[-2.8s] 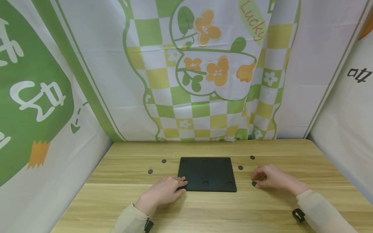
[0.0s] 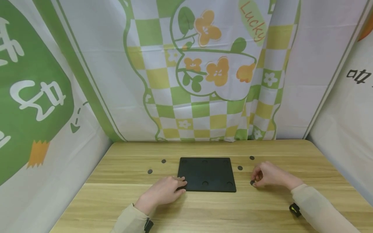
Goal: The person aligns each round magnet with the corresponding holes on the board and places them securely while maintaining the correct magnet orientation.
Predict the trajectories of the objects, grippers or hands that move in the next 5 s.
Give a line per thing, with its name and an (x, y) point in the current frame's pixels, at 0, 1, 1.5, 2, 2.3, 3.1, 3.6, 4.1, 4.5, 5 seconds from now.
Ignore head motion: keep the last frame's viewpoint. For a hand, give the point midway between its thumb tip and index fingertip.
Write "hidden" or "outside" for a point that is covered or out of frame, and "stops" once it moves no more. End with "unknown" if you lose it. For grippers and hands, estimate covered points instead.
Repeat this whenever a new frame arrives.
small round dark magnet: (252, 183) (252, 182) (249, 181) (246, 180) (244, 181) (238, 180) (235, 180) (234, 181) (232, 181) (230, 182)
right hand: (247, 181) (247, 181) (243, 179) (240, 179) (238, 179) (232, 179) (230, 178) (228, 179) (226, 180) (224, 180)

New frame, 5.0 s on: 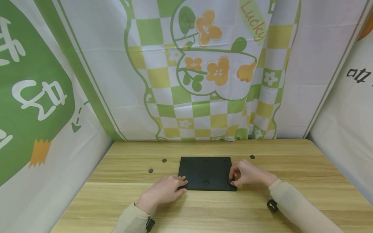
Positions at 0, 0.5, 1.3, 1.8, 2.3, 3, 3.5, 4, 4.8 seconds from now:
right hand: (225, 179) (225, 180) (225, 181) (224, 181) (224, 181) (224, 181) (225, 180) (227, 176) (231, 172)

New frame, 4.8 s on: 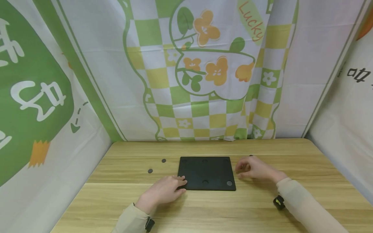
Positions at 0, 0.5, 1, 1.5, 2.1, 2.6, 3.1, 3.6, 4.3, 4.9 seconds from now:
right hand: (231, 172) (233, 169) (234, 166) stops

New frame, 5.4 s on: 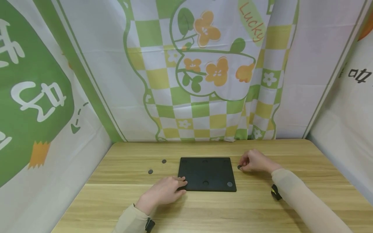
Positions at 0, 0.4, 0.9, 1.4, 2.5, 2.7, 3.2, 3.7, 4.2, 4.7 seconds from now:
small round dark magnet: (240, 167) (239, 167) (238, 167) (238, 165) (235, 163) (235, 163) (233, 161) (232, 160) (230, 160) (229, 160)
right hand: (234, 166) (234, 166) (234, 166) (233, 164) (229, 162) (229, 162) (227, 161) (226, 160) (224, 160) (222, 160)

